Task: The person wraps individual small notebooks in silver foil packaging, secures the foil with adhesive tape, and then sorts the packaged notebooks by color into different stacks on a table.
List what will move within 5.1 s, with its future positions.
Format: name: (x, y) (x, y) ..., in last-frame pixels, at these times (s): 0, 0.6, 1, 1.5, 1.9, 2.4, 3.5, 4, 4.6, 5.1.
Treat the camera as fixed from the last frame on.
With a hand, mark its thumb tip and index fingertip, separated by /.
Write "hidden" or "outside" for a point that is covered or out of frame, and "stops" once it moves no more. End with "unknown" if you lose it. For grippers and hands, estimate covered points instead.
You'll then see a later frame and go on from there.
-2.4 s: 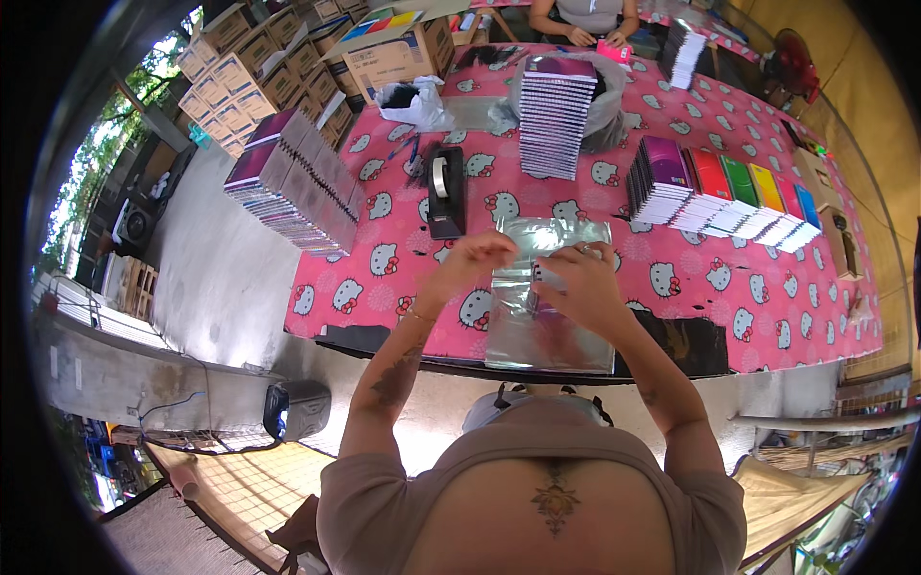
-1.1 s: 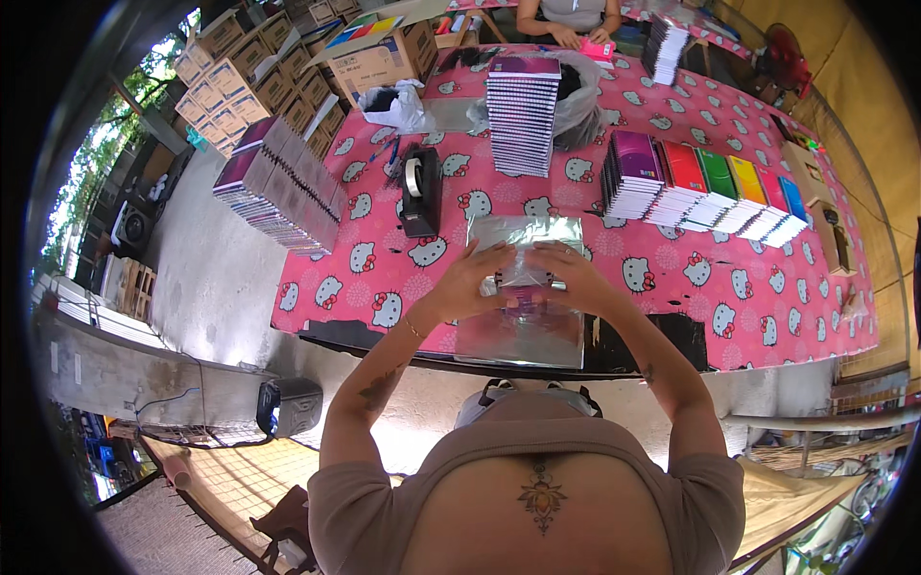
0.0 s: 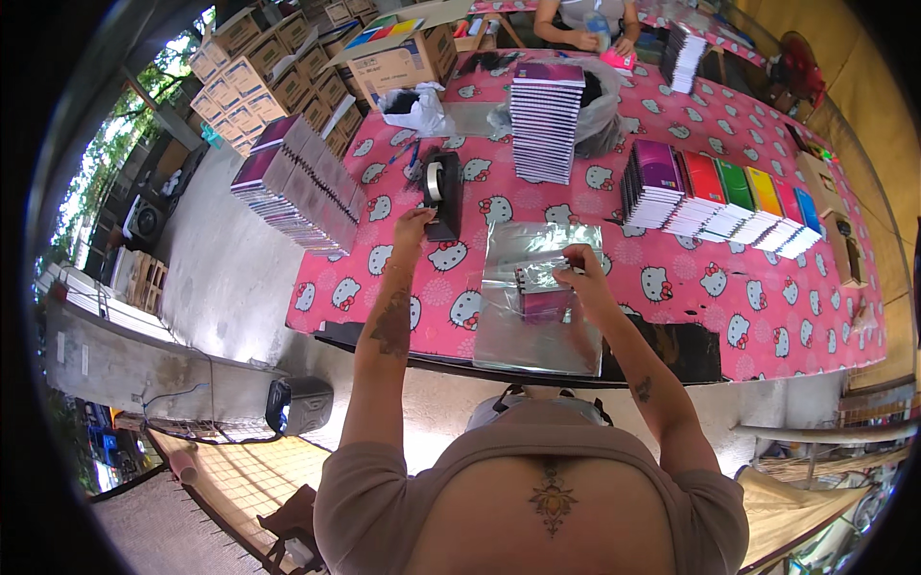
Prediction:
left hand: (432, 210)/(432, 210) (545, 264)/(539, 253) (538, 264)/(539, 264) (555, 296)/(534, 258) (536, 282)/(537, 261) (439, 212)/(441, 213) (512, 276)/(524, 267) (550, 281)/(555, 277) (535, 280)/(542, 263) (549, 315)/(559, 290)
right hand: (555, 274)/(563, 254) (558, 273)/(565, 253) (553, 270)/(562, 249) (556, 309)/(535, 304) (554, 301)/(562, 266) (529, 300)/(534, 277) (517, 305)/(525, 279) (557, 333)/(556, 298) (555, 281)/(552, 263) (559, 308)/(556, 286)

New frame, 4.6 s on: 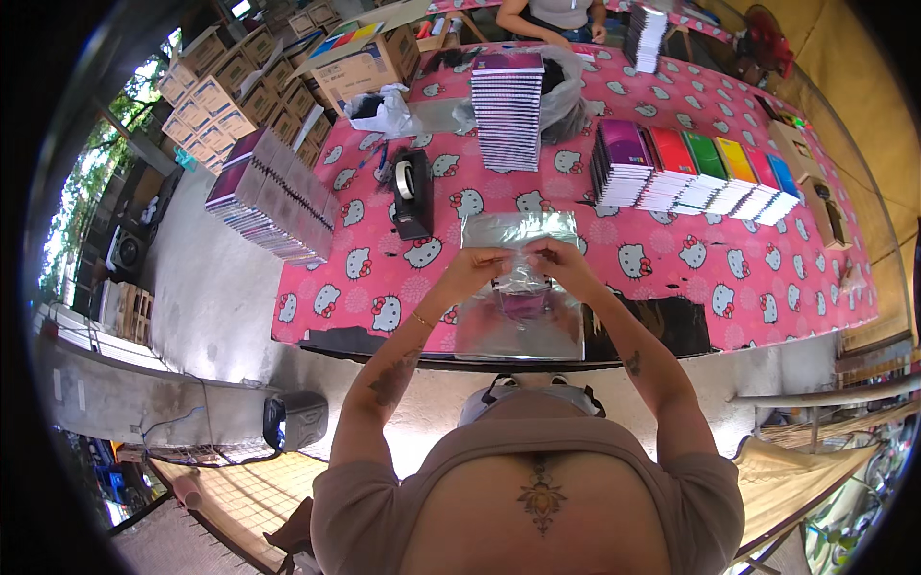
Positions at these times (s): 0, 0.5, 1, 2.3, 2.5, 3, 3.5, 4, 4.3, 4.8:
wrapped purple notebook pack: (522, 292) (523, 294) (517, 290) (518, 286) (520, 287) (515, 285) (429, 275) (296, 283) (291, 281) (318, 276)
left hand: (508, 269)/(513, 251) (523, 302)/(530, 275) (509, 282)/(510, 266) (391, 241)/(387, 248) (476, 239)/(475, 237) (514, 260)/(522, 263) (440, 301)/(414, 271) (298, 282)/(294, 304) (304, 289)/(287, 286) (600, 215)/(582, 190)
right hand: (527, 268)/(523, 250) (535, 294)/(529, 272) (528, 286)/(526, 265) (524, 275)/(520, 258) (526, 272)/(533, 251) (524, 273)/(529, 246) (518, 298)/(530, 246) (559, 307)/(562, 289) (597, 314)/(598, 299) (757, 222)/(774, 202)

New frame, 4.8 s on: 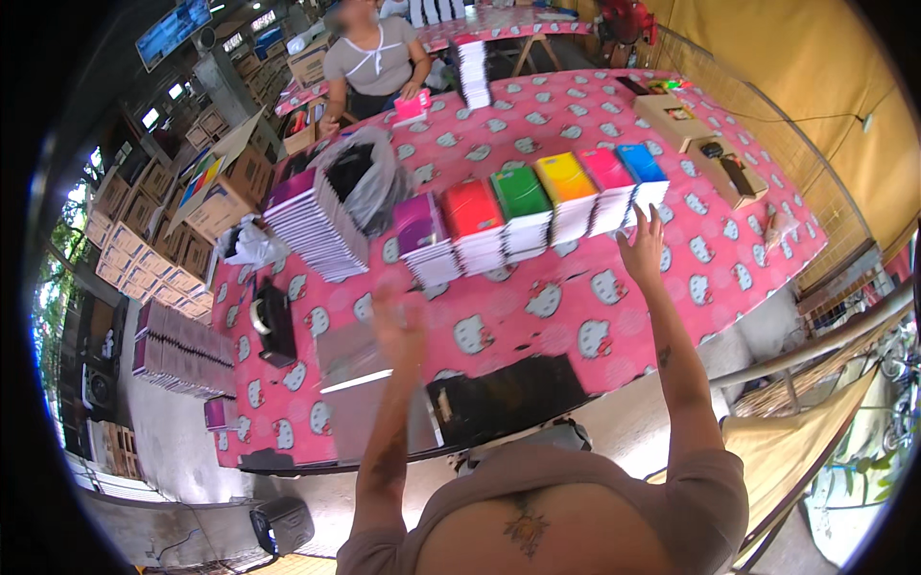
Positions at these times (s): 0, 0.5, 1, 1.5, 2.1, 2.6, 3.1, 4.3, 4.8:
blue spiral notebook: (640, 162) (641, 269) (666, 274) (666, 274) (666, 274) (666, 274) (666, 274) (666, 274) hidden
pink spiral notebook: (606, 168) (607, 169) (589, 327) (605, 308) (605, 308) hidden hidden hidden hidden
yellow spiral notebook: (566, 177) (566, 177) (566, 178) (605, 305) (606, 293) hidden hidden hidden hidden
green spiral notebook: (520, 193) (520, 193) (520, 193) (582, 194) (691, 281) (691, 281) (691, 281) (691, 281) hidden
pink spiral notebook: hidden hidden (621, 163) (621, 163) (634, 227) (586, 336) (586, 336) hidden hidden
yellow spiral notebook: hidden hidden hidden (587, 172) (565, 181) (604, 310) (604, 310) hidden hidden
red spiral notebook: (471, 207) (471, 207) (471, 207) (471, 207) (471, 207) (471, 207) (484, 201) (594, 327) hidden
green spiral notebook: hidden hidden hidden hidden (550, 183) (550, 183) (550, 183) (638, 261) (618, 331)
purple spiral notebook: hidden hidden hidden hidden hidden hidden hidden (322, 225) (597, 312)
left hand: (415, 306)/(391, 288) (616, 202)/(623, 182) (603, 285)/(589, 281) (558, 214)/(561, 189) (568, 209)/(571, 193) (567, 296)/(576, 269) (498, 220)/(500, 202) (381, 235)/(363, 243) (583, 318)/(563, 290)
right hand: (623, 233)/(637, 202) (637, 315)/(635, 308) (589, 202)/(584, 183) (616, 335)/(607, 319) (643, 239)/(642, 229) (640, 211)/(640, 186) (626, 253)/(628, 230) (626, 275)/(623, 260) (614, 303)/(616, 298)

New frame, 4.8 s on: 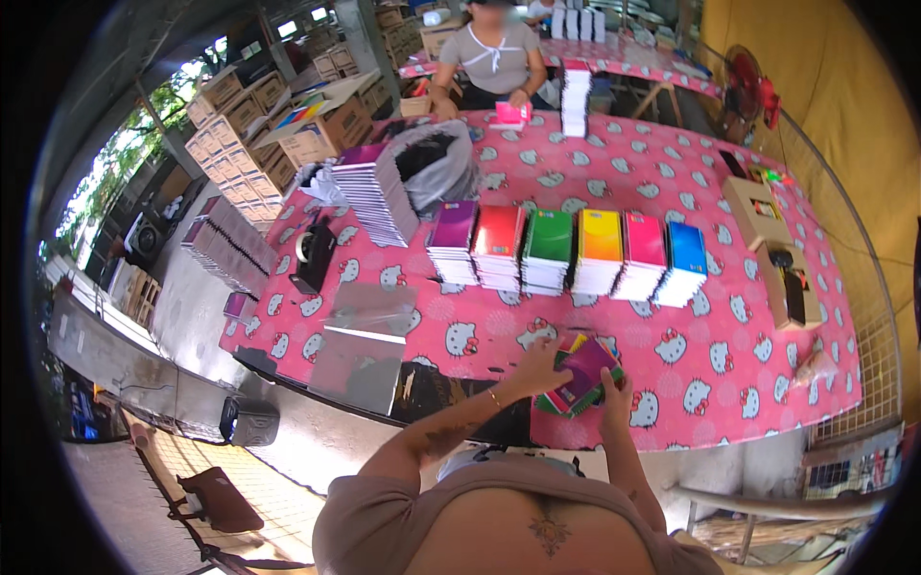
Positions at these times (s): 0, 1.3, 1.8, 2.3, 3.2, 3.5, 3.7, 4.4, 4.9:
bundle of assorted spiral notebooks: hidden (453, 381) (458, 382) (453, 380) (371, 336) stops
left hand: (565, 369)/(560, 336) (456, 410)/(449, 355) (448, 407)/(448, 356) (456, 404)/(454, 358) (345, 314)/(349, 334) (333, 321)/(344, 332) (340, 384)/(340, 376) (337, 375)/(340, 371) (334, 383)/(339, 376)
right hand: (601, 369)/(611, 365) (436, 405)/(485, 362) (446, 404)/(474, 366) (449, 398)/(473, 358) (393, 335)/(404, 342) (402, 346)/(408, 349) (384, 397)/(383, 391) (383, 392)/(386, 384) (380, 393)/(385, 380)

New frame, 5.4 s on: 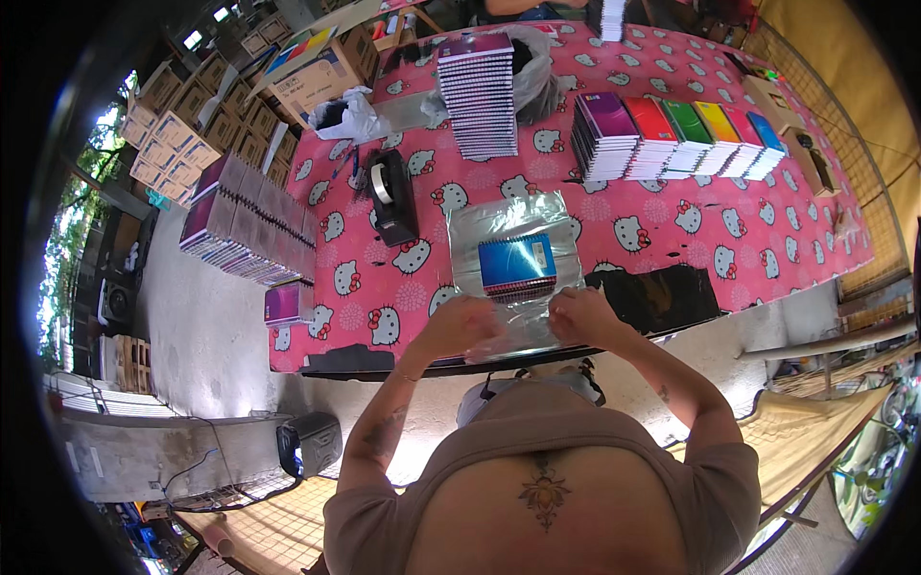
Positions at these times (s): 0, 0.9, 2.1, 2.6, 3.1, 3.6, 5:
clear plastic wrapping sheet: (515, 273) (519, 261) (515, 263) (520, 264) (516, 263) (516, 264) (523, 254)
left hand: (499, 331)/(497, 314) (475, 225)/(471, 222) (522, 277)/(521, 270) (524, 286)/(527, 260) (513, 292)/(504, 272) (388, 214)/(388, 215) (517, 278)/(513, 273)
right hand: (556, 320)/(557, 313) (514, 311)/(514, 277) (512, 316)/(508, 286) (573, 244)/(565, 219) (539, 289)/(531, 269) (539, 287)/(533, 270) (518, 204)/(512, 213)

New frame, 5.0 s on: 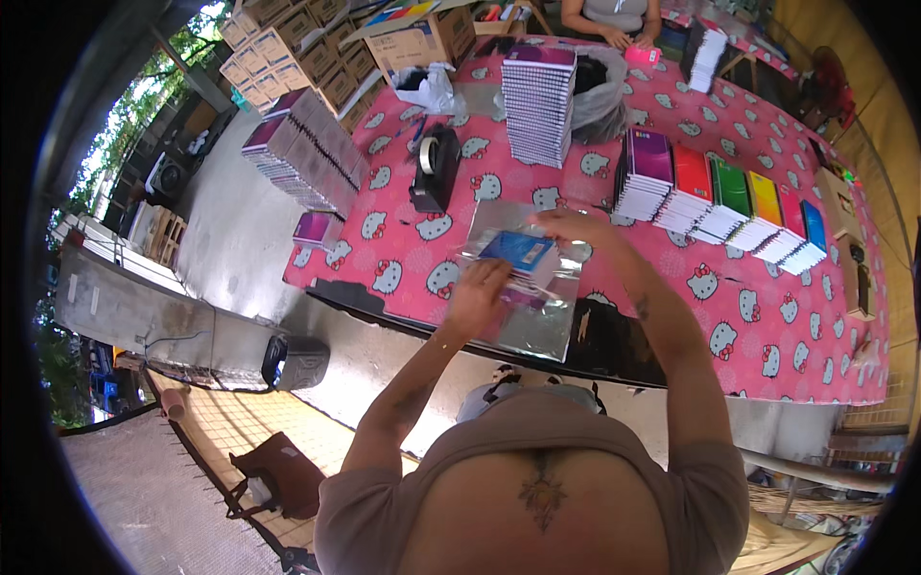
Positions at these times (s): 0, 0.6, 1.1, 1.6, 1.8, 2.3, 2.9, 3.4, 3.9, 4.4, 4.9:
bundle of assorted spiral notebooks: (518, 259) (501, 266) (506, 267) (500, 269) (507, 267) (511, 275) stops
clear plastic wrapping sheet: (520, 260) (499, 260) (503, 263) (499, 262) (506, 257) (512, 267) stops
left hand: (507, 279)/(504, 274) (414, 194)/(409, 190) (412, 208)/(412, 205) (470, 249)/(480, 240) (492, 246)/(499, 243) (514, 257)/(525, 243) (499, 245)/(508, 227) (519, 253)/(518, 236) (495, 285)/(506, 253) (506, 258)/(506, 211) (418, 191)/(418, 192)
right hand: (530, 214)/(528, 221) (515, 276)/(514, 257) (486, 276)/(488, 249) (486, 253)/(492, 226) (519, 237)/(523, 217) (519, 303)/(514, 272) (531, 254)/(527, 226) (525, 247)/(521, 231) (519, 285)/(515, 257) (519, 262)/(525, 234) (524, 261)/(535, 238)

